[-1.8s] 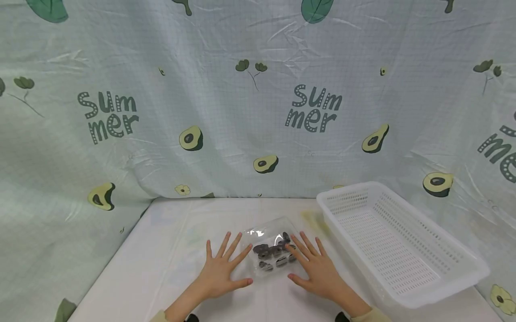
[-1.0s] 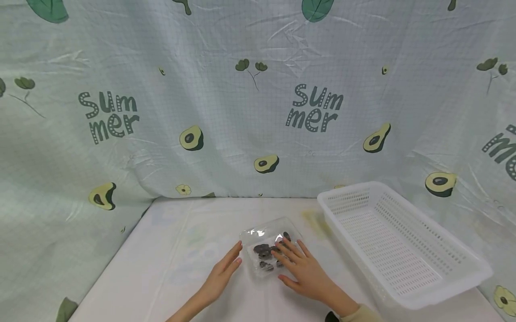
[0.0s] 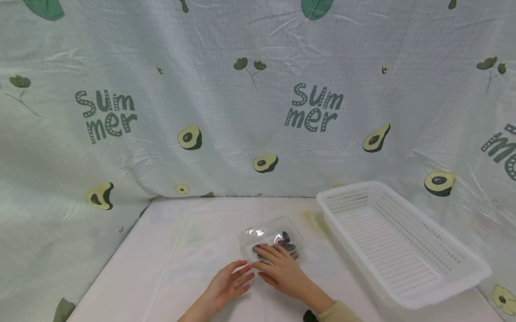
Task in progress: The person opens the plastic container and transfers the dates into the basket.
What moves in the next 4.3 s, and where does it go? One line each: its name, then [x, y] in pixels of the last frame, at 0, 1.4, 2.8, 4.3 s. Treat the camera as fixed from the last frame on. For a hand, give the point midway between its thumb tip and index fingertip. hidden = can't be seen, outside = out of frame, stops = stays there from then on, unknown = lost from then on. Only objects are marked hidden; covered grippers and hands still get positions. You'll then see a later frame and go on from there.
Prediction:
right hand: [252, 270] [252, 270] [255, 266] [275, 257]

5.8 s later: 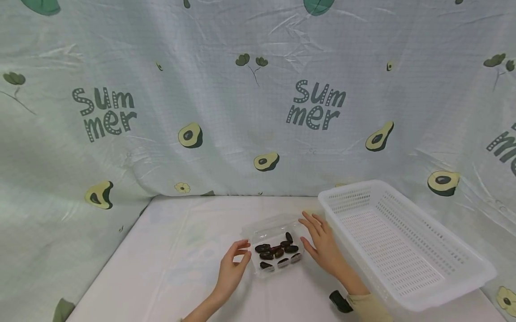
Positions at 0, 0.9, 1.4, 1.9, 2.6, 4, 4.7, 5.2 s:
reddish-brown date: [276, 249] [276, 249] [276, 249] [276, 249] [274, 251] [270, 244] [277, 232] [308, 216]
left hand: [247, 247] [263, 249] [265, 248] unknown
right hand: [296, 228] [293, 226] [283, 235] [274, 244] [271, 250] [268, 241] [278, 233] [310, 219]

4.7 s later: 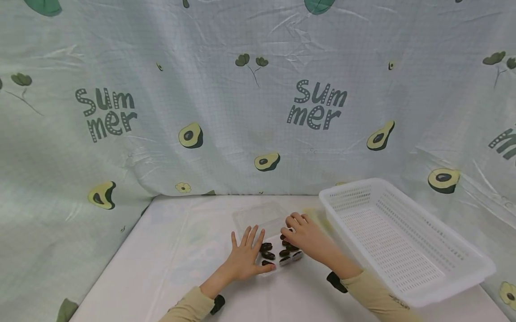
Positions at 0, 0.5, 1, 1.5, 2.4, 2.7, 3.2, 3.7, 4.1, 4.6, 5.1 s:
reddish-brown date: [283, 237] [316, 224] [351, 216] [375, 200] [377, 190] [375, 192] [362, 211] stops
right hand: [283, 236] [317, 225] [354, 214] [378, 200] [376, 190] [371, 192] [374, 197] [374, 198] [370, 198] [369, 197] [355, 201]

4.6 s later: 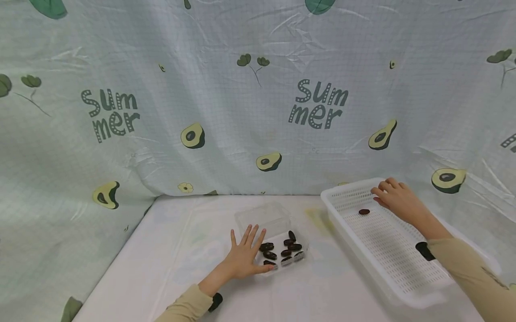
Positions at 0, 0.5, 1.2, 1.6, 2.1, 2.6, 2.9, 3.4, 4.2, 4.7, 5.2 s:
right hand: [371, 197] [356, 200] [324, 209] [294, 225] [280, 235] [274, 244] [272, 247] [269, 252] [268, 252] [268, 250] [272, 248]

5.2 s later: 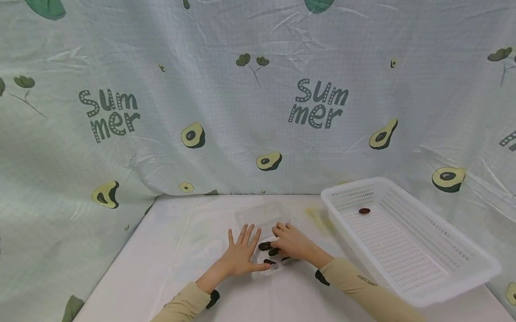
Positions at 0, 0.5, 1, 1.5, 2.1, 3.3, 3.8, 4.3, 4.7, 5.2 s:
dark brown date: [274, 251] [279, 248] [294, 245] [324, 240] [362, 215] [382, 202] [380, 211] [375, 220] stops
right hand: [272, 249] [279, 246] [296, 243] [326, 237] [365, 214] [384, 201] [384, 207] [386, 211] [387, 212] [384, 208]

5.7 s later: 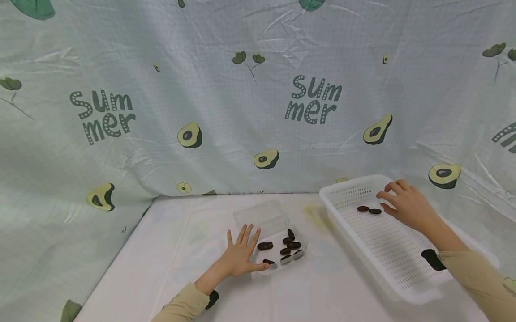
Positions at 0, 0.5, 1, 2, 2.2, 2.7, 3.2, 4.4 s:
right hand: [376, 201] [368, 203] [341, 205] [290, 231] [283, 235] [274, 237] [268, 239] [269, 244]

